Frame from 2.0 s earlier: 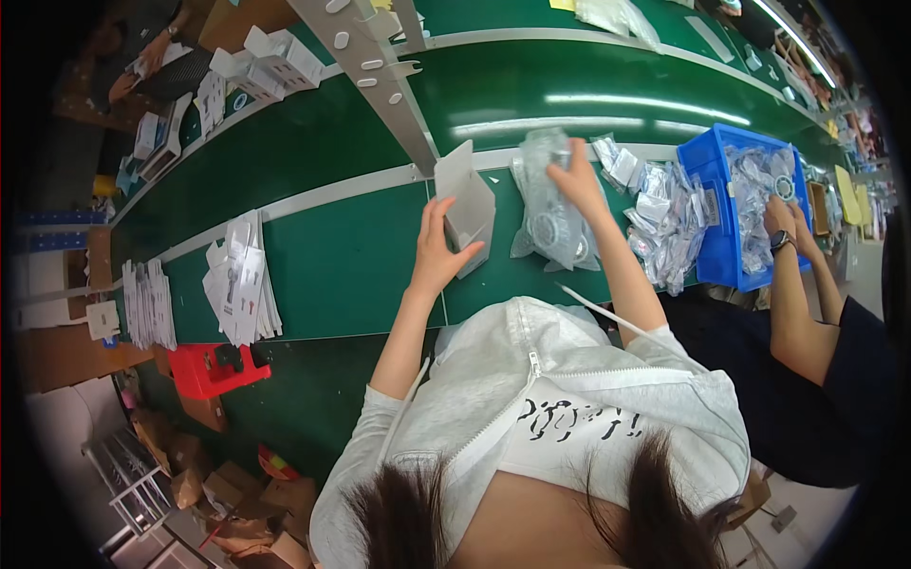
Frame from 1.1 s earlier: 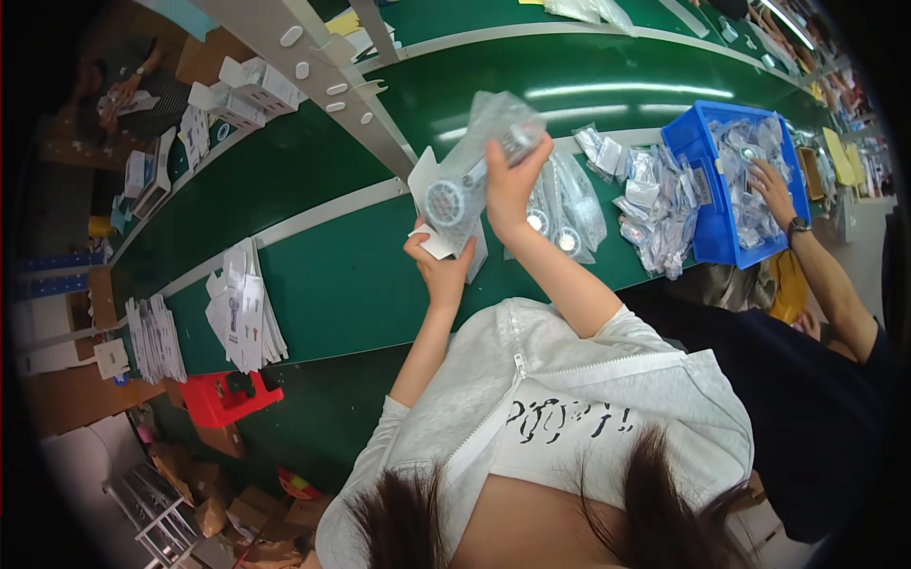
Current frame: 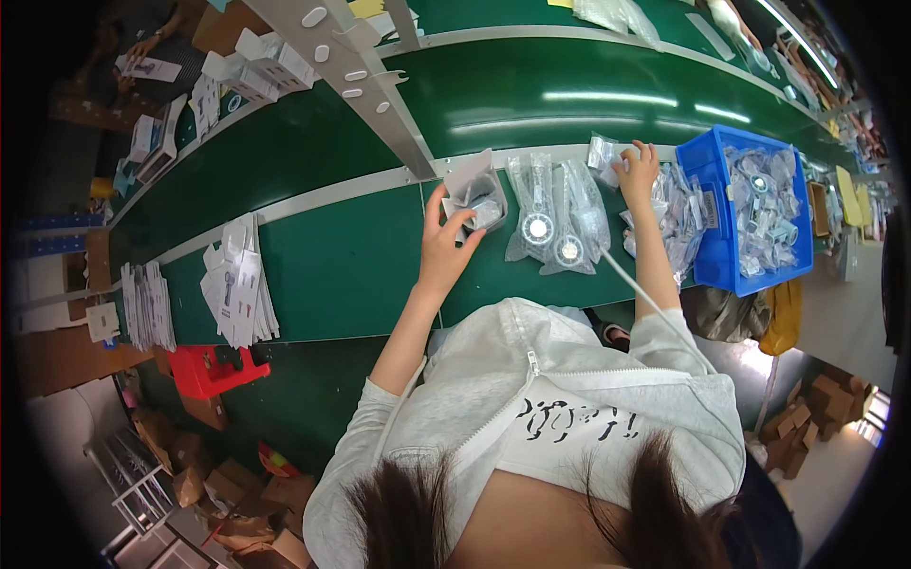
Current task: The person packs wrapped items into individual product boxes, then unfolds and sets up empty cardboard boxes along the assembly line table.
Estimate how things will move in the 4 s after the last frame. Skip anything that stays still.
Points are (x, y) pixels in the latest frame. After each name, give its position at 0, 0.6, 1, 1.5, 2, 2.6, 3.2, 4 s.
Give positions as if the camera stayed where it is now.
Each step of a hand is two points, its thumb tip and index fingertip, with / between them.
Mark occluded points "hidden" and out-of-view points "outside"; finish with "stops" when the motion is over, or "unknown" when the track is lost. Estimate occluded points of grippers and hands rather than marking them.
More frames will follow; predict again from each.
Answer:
white product box: (475, 199) (467, 195) (422, 210) (286, 184) (293, 101) (260, 116) (260, 116) (283, 99)
plastic-wrapped handheld fan: (483, 201) (384, 188) (329, 184) (277, 182) (284, 99) (250, 111) (250, 111) hidden
small accessory packet: (626, 162) (472, 209) (436, 218) hidden hidden hidden hidden hidden
left hand: (482, 233)/(469, 210) (456, 208)/(451, 210) (418, 223)/(415, 227) (289, 192)/(289, 195) (305, 98)/(300, 95) (377, 221)/(361, 206) (381, 222)/(361, 208) (322, 130)/(303, 127)
right hand: (615, 162)/(622, 155) (484, 246)/(477, 228) (460, 267)/(446, 249) (451, 269)/(431, 244) (447, 275)/(428, 249) (451, 276)/(432, 252) (457, 288)/(435, 261) unknown

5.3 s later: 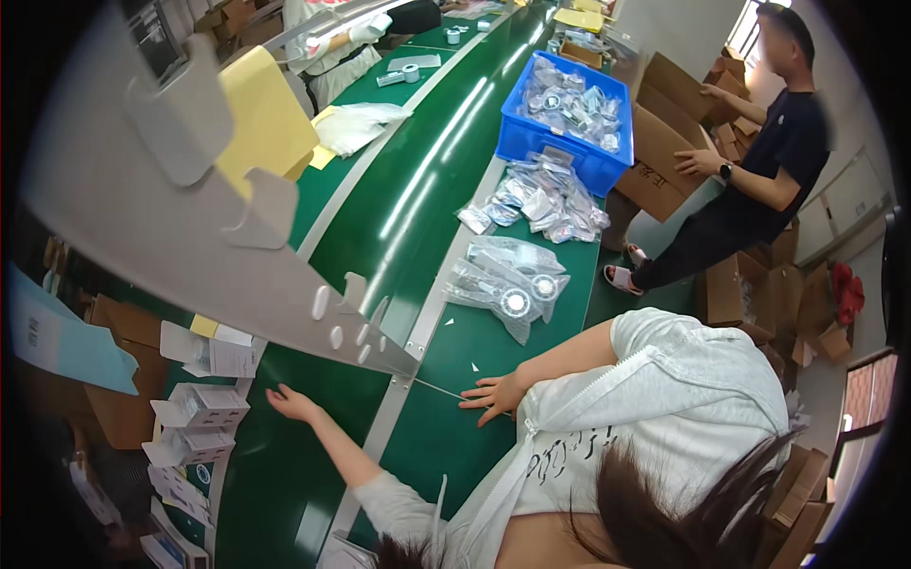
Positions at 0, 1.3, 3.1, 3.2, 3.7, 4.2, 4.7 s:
plastic-wrapped handheld fan: (494, 294) (489, 299) (482, 333) (481, 332) (481, 332) stops
plastic-wrapped handheld fan: (521, 277) (501, 293) (500, 331) (500, 330) (499, 331) (498, 329) (503, 319)
plastic-wrapped handheld fan: (520, 257) (494, 264) (485, 298) stops
left hand: (289, 389)/(277, 388) (512, 327)/(475, 319) (508, 361)/(480, 368) (508, 361)/(480, 367) unknown
right hand: (513, 415)/(476, 423) (516, 288)/(512, 253) (503, 323)/(495, 293) (503, 323)/(495, 293) (504, 323)/(496, 293) (504, 321)/(495, 291) (504, 311)/(497, 280)

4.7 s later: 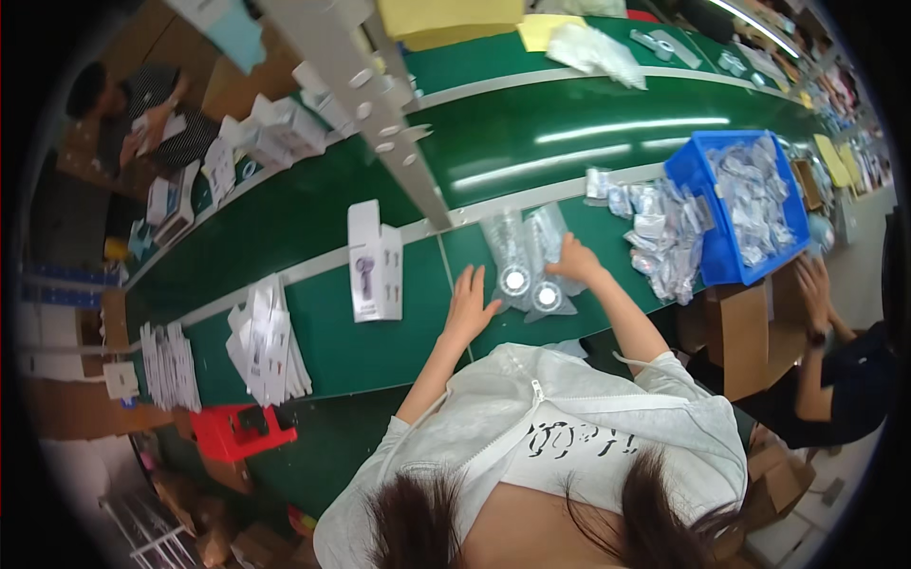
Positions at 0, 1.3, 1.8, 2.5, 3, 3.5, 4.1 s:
white product box: (374, 266) (419, 306) (427, 307) (436, 306) (454, 283) (437, 296) (437, 268)
plastic-wrapped handheld fan: (544, 273) (544, 272) (542, 272) (528, 288) stops
left hand: (493, 302)/(478, 271) (418, 315)/(410, 276) (450, 303)/(438, 259) (444, 330)/(431, 287) (460, 325)/(442, 304) (432, 313)/(410, 302) (422, 285)/(417, 283)
right hand: (549, 268)/(570, 244) (538, 258)/(561, 238) (538, 259)/(561, 238) (501, 263)/(506, 227) (468, 279)/(462, 260) (443, 281)/(447, 282) (447, 258)/(450, 258)

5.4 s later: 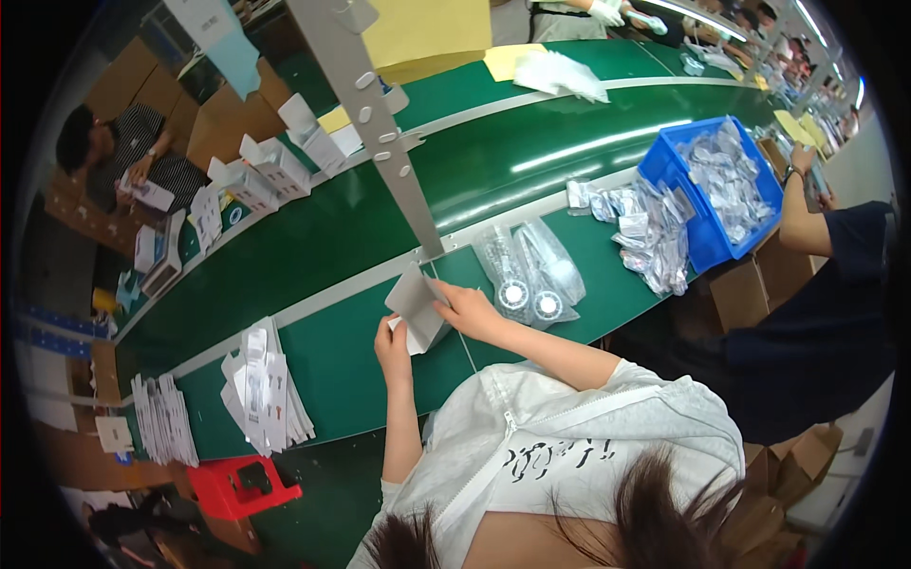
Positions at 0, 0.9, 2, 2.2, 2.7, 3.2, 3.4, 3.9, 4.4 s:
white product box: (420, 310) (402, 314) (406, 287) (411, 305) (422, 303) (439, 269) (441, 264) (436, 271) (429, 270)
plastic-wrapped handheld fan: (505, 275) (505, 284) (490, 230) (440, 246) (430, 280) (449, 273) (451, 271) (446, 269) (446, 264)
small accessory packet: (579, 196) (579, 196) (579, 196) (579, 196) (579, 196) (573, 191) (570, 197) (456, 269) hidden
left hand: (401, 324)/(403, 317) (430, 341)/(391, 310) (449, 308)/(406, 295) (452, 308)/(409, 305) (453, 315)/(413, 313) (466, 305)/(425, 287) (464, 299)/(436, 277) (434, 282)/(430, 281) (427, 278)/(418, 268)
right hand: (440, 306)/(435, 284) (495, 266)/(500, 251) (503, 204)/(506, 174) (456, 230)/(483, 197) (457, 299)/(447, 270) (566, 196)/(578, 181) (569, 202)/(577, 188) (476, 272)/(475, 264) (467, 296)/(467, 292)

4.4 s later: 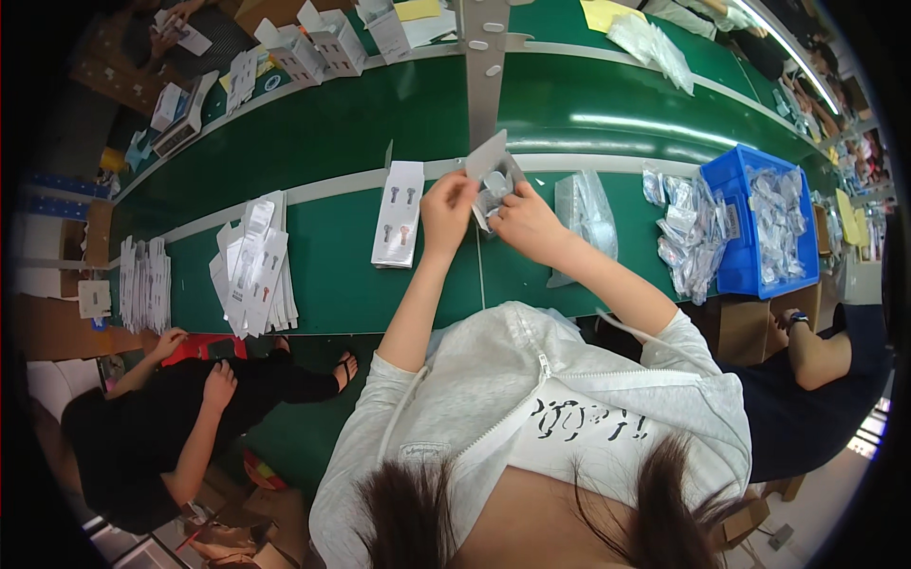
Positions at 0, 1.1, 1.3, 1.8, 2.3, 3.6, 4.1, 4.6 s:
white product box: (495, 182) (367, 61) (278, 118) stops
plastic-wrapped handheld fan: (574, 220) (574, 220) (574, 220) (574, 220) (546, 222) (505, 191) (530, 211) (530, 206)
white product box: (399, 213) (376, 260) (395, 249) (486, 214) (464, 221) (467, 198) (509, 217) (513, 205)
small accessory packet: hidden hidden hidden hidden hidden (667, 184) (651, 184) (614, 180)
left hand: (470, 192)/(463, 178) (385, 283)/(357, 260) (397, 284)/(368, 250) (480, 268)/(448, 211) (467, 261)/(450, 215) (483, 241)/(440, 221) (499, 260)/(467, 227) (498, 235)/(491, 215)
right hand: (502, 223)/(504, 220) (356, 101)/(352, 92) (388, 183)/(379, 152) (506, 255)/(514, 201) (532, 220)/(535, 187) (480, 224)/(488, 190) (645, 195)/(660, 184) (611, 197)/(616, 178)

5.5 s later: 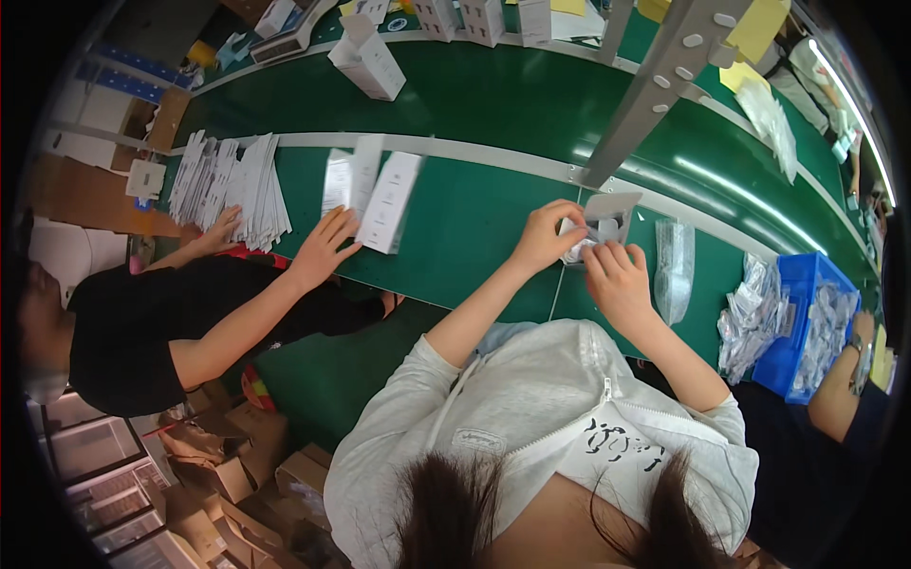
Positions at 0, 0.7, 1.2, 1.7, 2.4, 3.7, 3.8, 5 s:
plastic-wrapped handheld fan: (675, 270) (675, 270) (675, 270) (675, 270) (664, 266) (618, 266) (617, 265) (626, 252)
white product box: (604, 229) (710, 138) (680, 121) (674, 115) stops
white product box: (389, 202) (436, 222) (429, 232) (494, 229) (665, 241) (652, 273) (651, 270) (667, 267)
left hand: (579, 235)/(579, 227) (459, 226)/(448, 207) (452, 209)/(437, 191) (476, 239)/(465, 207) (612, 262)/(625, 211) (612, 303)/(597, 269) (609, 302)/(595, 267) (488, 198)/(478, 170)
right hand: (592, 266)/(590, 252) (717, 161)/(713, 144) (674, 125)/(677, 115) (630, 221)/(636, 192) (658, 240)/(687, 223) (713, 273)/(728, 260) (717, 283)/(730, 273) (625, 276)/(629, 273)

